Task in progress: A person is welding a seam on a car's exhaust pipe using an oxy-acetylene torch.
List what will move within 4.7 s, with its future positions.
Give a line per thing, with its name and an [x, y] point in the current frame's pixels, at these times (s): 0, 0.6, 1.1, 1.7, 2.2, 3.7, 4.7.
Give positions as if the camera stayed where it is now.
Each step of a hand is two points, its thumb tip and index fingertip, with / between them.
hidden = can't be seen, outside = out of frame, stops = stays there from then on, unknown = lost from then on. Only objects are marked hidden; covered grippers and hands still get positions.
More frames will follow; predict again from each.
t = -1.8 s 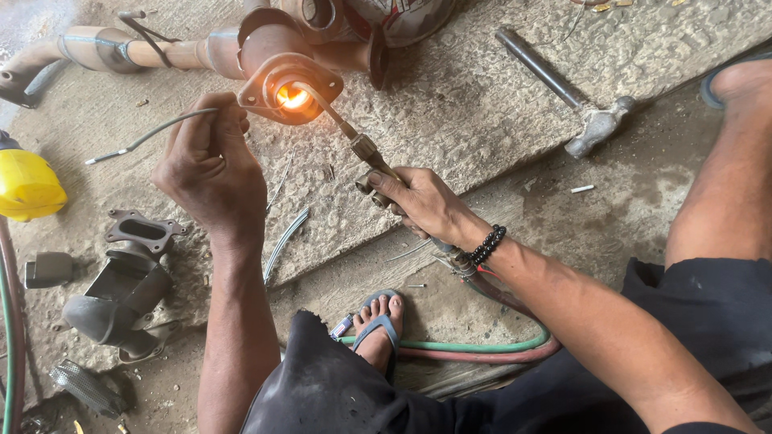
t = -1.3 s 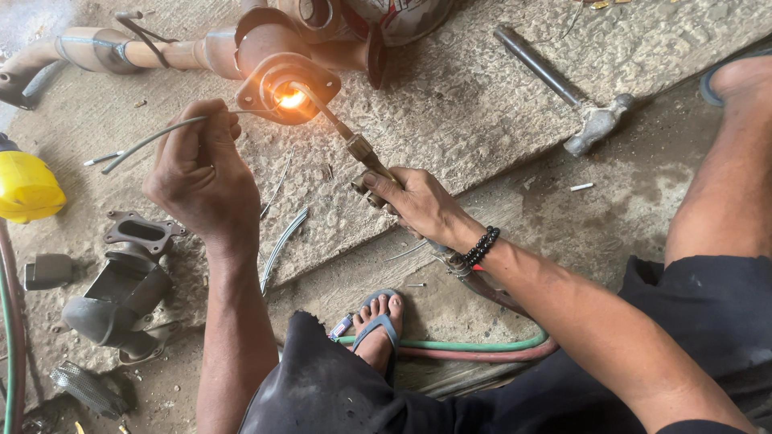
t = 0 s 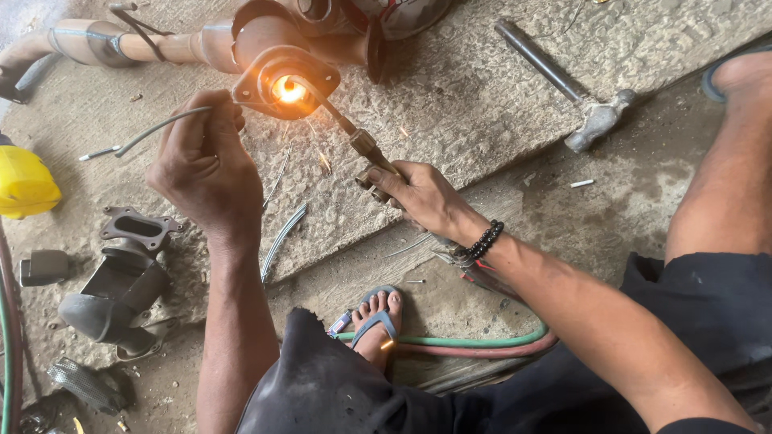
brass oxy-acetylene torch: [374, 154] [376, 153] [370, 155] [383, 153] [389, 151] [473, 124] [455, 108]
thin metal filler rod: [195, 111] [193, 163] [171, 189] [171, 200] [186, 208] [237, 241] [231, 240]
left hand: [216, 104]/[233, 110] [213, 139]/[223, 135] [196, 176]/[194, 173] [174, 201]/[168, 194] [180, 210]/[181, 205] [252, 235]/[255, 214] [239, 253]/[242, 249]
right hand: [376, 175]/[385, 201] [374, 170]/[387, 201] [369, 181]/[371, 201] [377, 180]/[370, 193] [382, 180]/[377, 199] [463, 157]/[428, 186] [444, 142]/[431, 156]

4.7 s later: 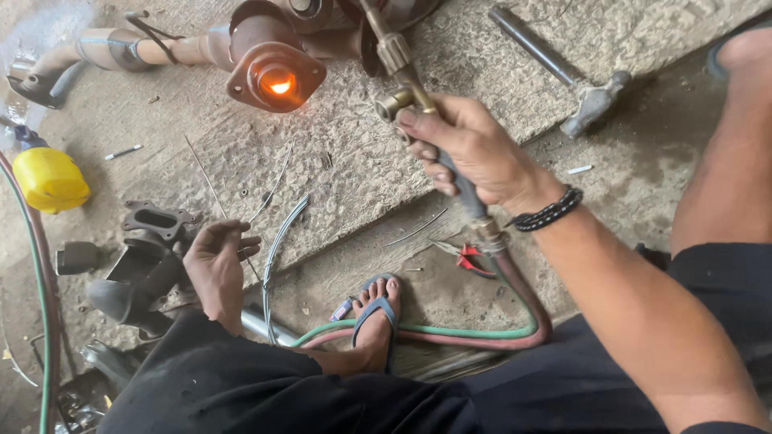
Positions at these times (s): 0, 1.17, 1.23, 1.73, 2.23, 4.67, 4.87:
brass oxy-acetylene torch: [413, 84] [508, 123] stops
thin metal filler rod: [227, 219] [262, 209] [264, 207] [227, 208] stops
red-handled needle-nose pliers: [466, 257] [463, 251] [465, 252] [428, 209] [331, 123] [348, 165] [426, 228]
left hand: [237, 234]/[240, 229] [382, 282]/[382, 278] [343, 265]/[347, 262] [184, 243]/[176, 229] [190, 396]/[208, 374] [122, 261]/[141, 259] [227, 240]/[230, 237]
right hand: [406, 118]/[400, 133] [480, 274]/[473, 259] [485, 270]/[476, 263] [429, 230]/[418, 228] [346, 134]/[325, 151] [351, 181]/[364, 201] [434, 249]/[445, 255]

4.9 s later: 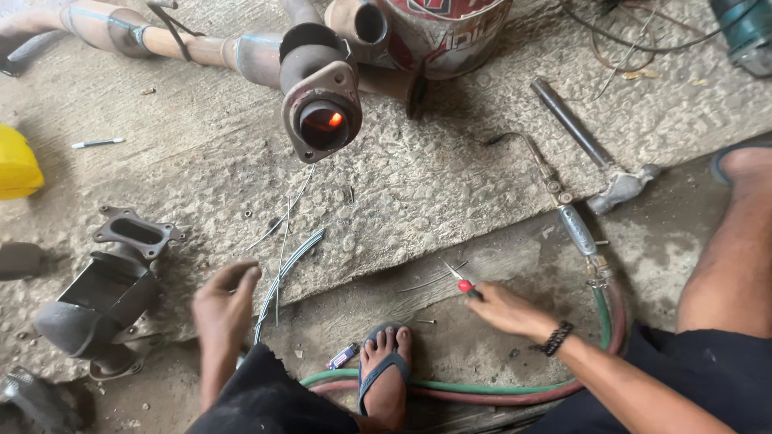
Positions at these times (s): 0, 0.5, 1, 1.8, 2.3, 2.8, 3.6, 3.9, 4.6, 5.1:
brass oxy-acetylene torch: [562, 198] [556, 197] [554, 186] [416, 220] [409, 242] [388, 229] [411, 217] [387, 218] [370, 238] [367, 234]
thin metal filler rod: [283, 241] [276, 253] [270, 258] [189, 259] [154, 265] [148, 201] [119, 206] [123, 201] [114, 207] [106, 202]
red-handled needle-nose pliers: [466, 286] [455, 324] stops
left hand: [254, 279]/[255, 274] [282, 290]/[276, 289] [265, 297]/[273, 292] [204, 292]/[207, 276] [176, 277]/[179, 268] [170, 220]/[175, 218] [144, 214]/[151, 219] [145, 213]/[156, 216] [146, 210]/[155, 219] [141, 199]/[147, 206]
right hand: [472, 308]/[481, 315] [556, 228]/[575, 211] [578, 211]/[549, 211] [422, 247]/[407, 234] [415, 257]/[407, 263] [397, 255]/[379, 243] [423, 248]/[404, 232] [407, 252]/[401, 251] [385, 266]/[371, 253] [382, 264]/[368, 251]

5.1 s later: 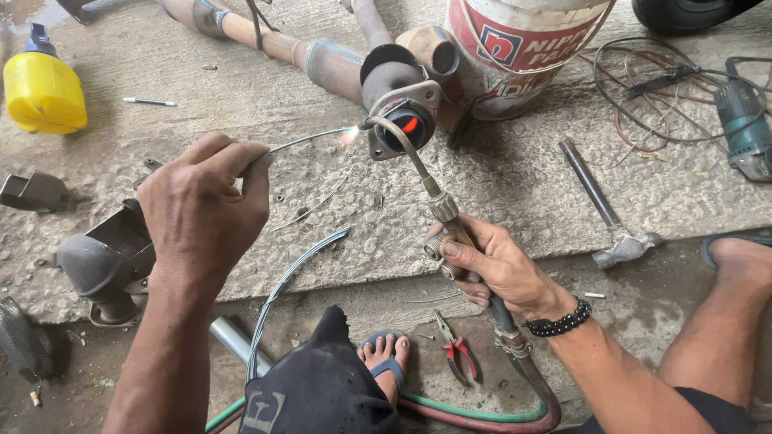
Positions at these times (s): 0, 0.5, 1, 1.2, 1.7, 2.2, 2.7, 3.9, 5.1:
brass oxy-acetylene torch: [454, 225] [452, 219] [451, 214] [451, 212] [451, 214] [480, 225] [499, 220] [481, 209] [479, 208]
thin metal filler rod: [280, 147] [276, 122] [282, 88] [286, 83] [288, 87] [291, 160] [293, 218] [366, 197] [368, 186]
left hand: [265, 156]/[266, 164] [253, 128]/[251, 147] [239, 83]/[231, 125] [242, 71]/[224, 117] [247, 76]/[230, 117] [243, 122]/[239, 143] [285, 267]/[290, 261] [354, 233]/[360, 230] [354, 209]/[360, 218]
right hand: [447, 258]/[431, 246] [442, 250]/[428, 239] [441, 243]/[427, 233] [440, 241]/[427, 230] [440, 243]/[427, 234] [483, 261]/[464, 248] [510, 246]/[487, 247] [472, 225]/[477, 251] [473, 223]/[485, 253]

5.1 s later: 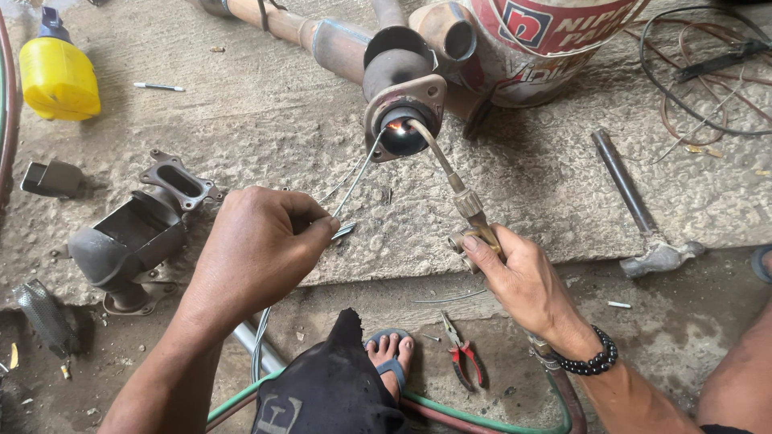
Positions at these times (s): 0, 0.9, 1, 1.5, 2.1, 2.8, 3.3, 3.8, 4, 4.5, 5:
left hand: [326, 229]/[334, 237] [322, 234]/[325, 258] [322, 235]/[314, 263] [321, 234]/[309, 262] [321, 232]/[327, 249] [320, 233]/[320, 254] [322, 232]/[319, 256] [326, 231]/[321, 253] [319, 231]/[332, 235] stops
right hand: [469, 241]/[482, 273] [470, 255]/[464, 251] [468, 253]/[462, 249] [467, 253]/[468, 263] [465, 253]/[460, 256] [462, 251]/[460, 259] [464, 250]/[465, 262] [464, 250]/[466, 265] [464, 243]/[469, 271] [462, 252]/[464, 268] [459, 247]/[462, 266]

